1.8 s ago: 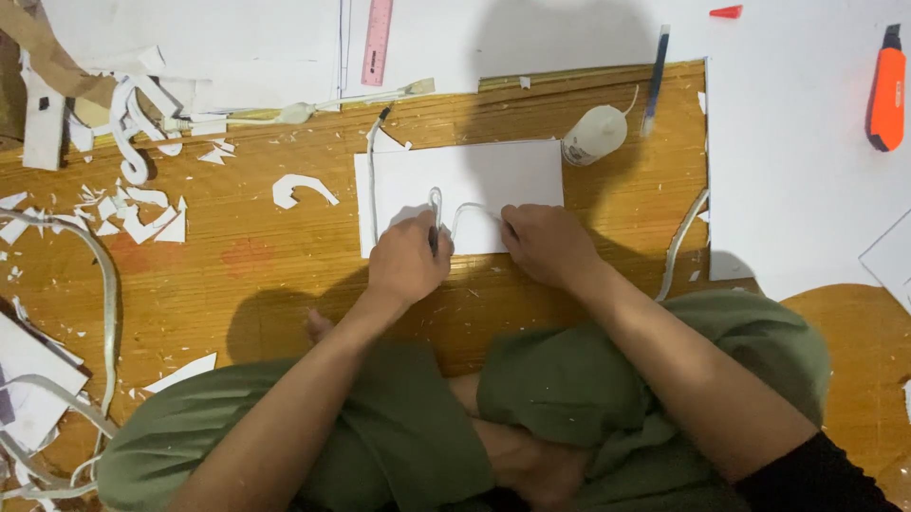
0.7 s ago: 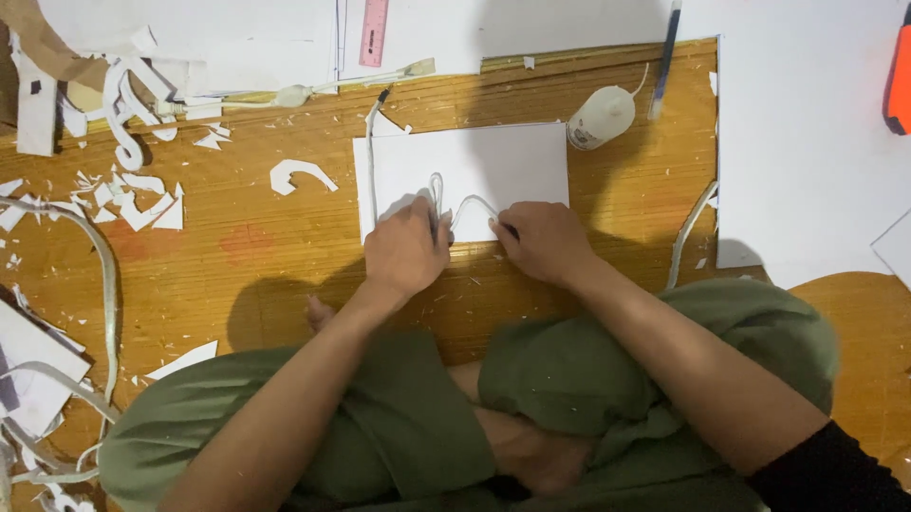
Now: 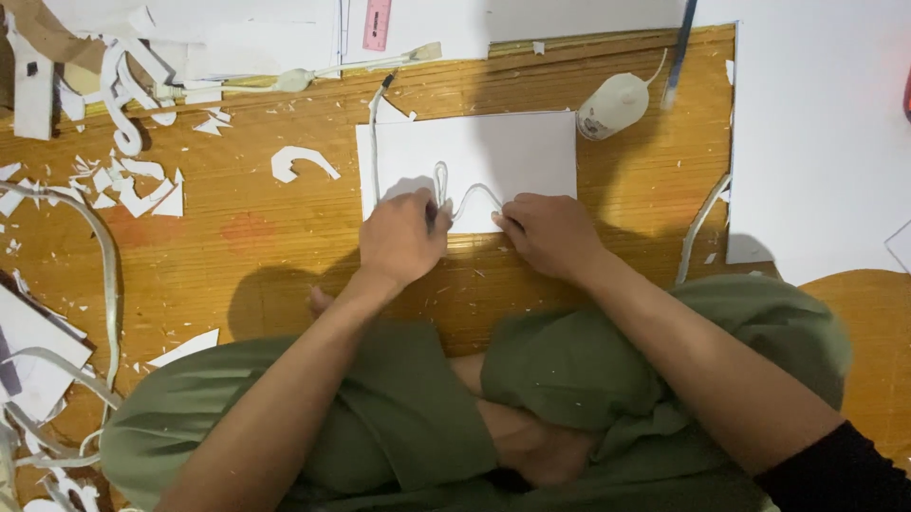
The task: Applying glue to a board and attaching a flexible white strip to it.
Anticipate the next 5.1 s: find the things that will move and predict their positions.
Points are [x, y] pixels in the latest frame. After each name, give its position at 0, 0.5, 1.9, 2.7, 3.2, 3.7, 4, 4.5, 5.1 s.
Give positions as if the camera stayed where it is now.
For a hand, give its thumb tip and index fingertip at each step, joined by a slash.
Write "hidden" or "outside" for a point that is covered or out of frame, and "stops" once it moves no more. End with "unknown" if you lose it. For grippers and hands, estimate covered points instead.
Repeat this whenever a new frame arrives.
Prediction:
left hand: [441, 210]/[427, 218] [447, 207]/[426, 219] [442, 206]/[431, 220] [468, 222]/[483, 188] [513, 252]/[478, 197] [551, 287]/[498, 214] [552, 301]/[502, 215] [554, 305]/[519, 222] [536, 293]/[517, 224]

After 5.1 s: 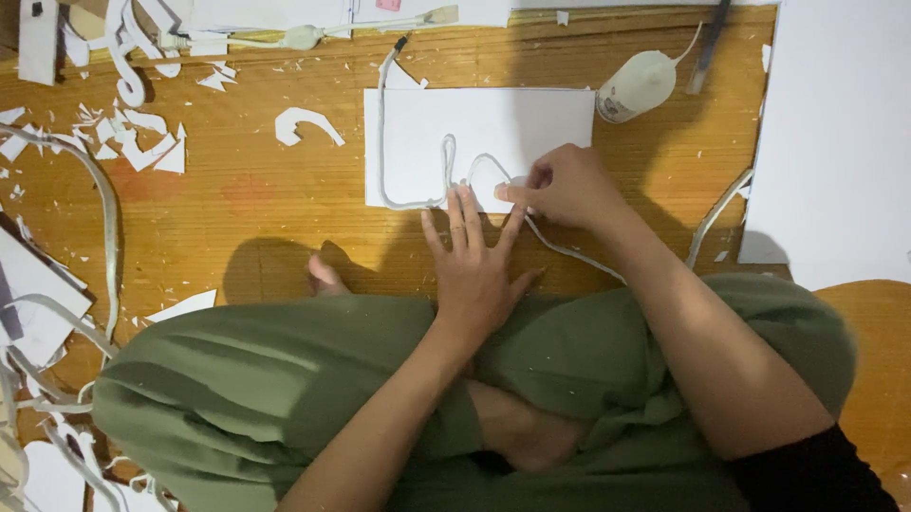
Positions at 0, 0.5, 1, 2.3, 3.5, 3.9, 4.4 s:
left hand: [536, 274]/[522, 202] [539, 274]/[521, 208] [538, 274]/[519, 203] [535, 270]/[524, 199] [523, 266]/[496, 194] [471, 190]/[477, 161] [468, 182]/[477, 169]
right hand: [510, 194]/[530, 197] [510, 181]/[498, 165] [510, 180]/[499, 163] [608, 139]/[651, 66] [524, 184]/[522, 177] [520, 182]/[520, 178] [523, 183]/[514, 178]

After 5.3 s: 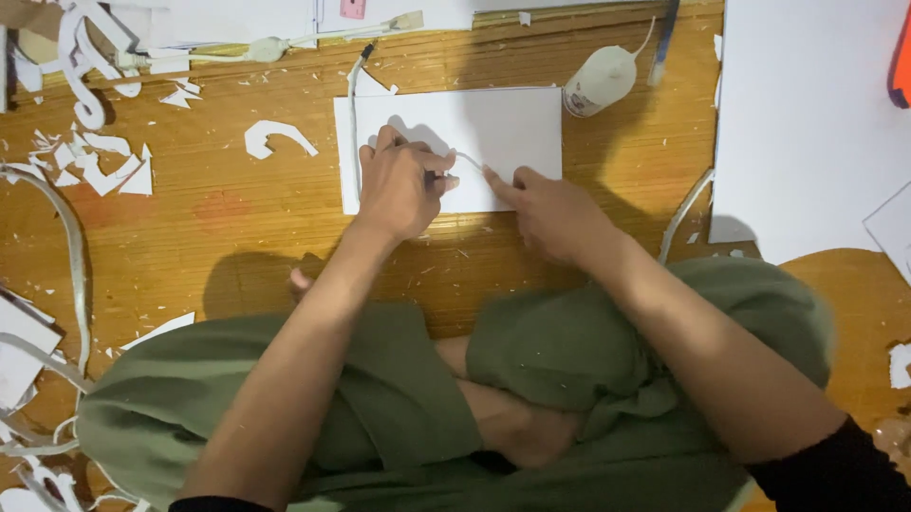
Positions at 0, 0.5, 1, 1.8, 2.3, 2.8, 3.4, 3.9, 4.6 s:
left hand: [442, 182]/[449, 171] [449, 181]/[453, 173] [451, 182]/[456, 172] [453, 177]/[458, 170] [455, 179]/[459, 169] [455, 182]/[459, 167] [449, 184]/[456, 163] [453, 185]/[452, 158] [453, 196]/[485, 161]
right hand: [527, 219]/[491, 178] [550, 190]/[506, 184] [534, 175]/[519, 184] [510, 174]/[517, 188] [494, 177]/[502, 194] [494, 178]/[499, 188] [495, 181]/[499, 188] [496, 186]/[502, 192] [498, 187]/[507, 193]

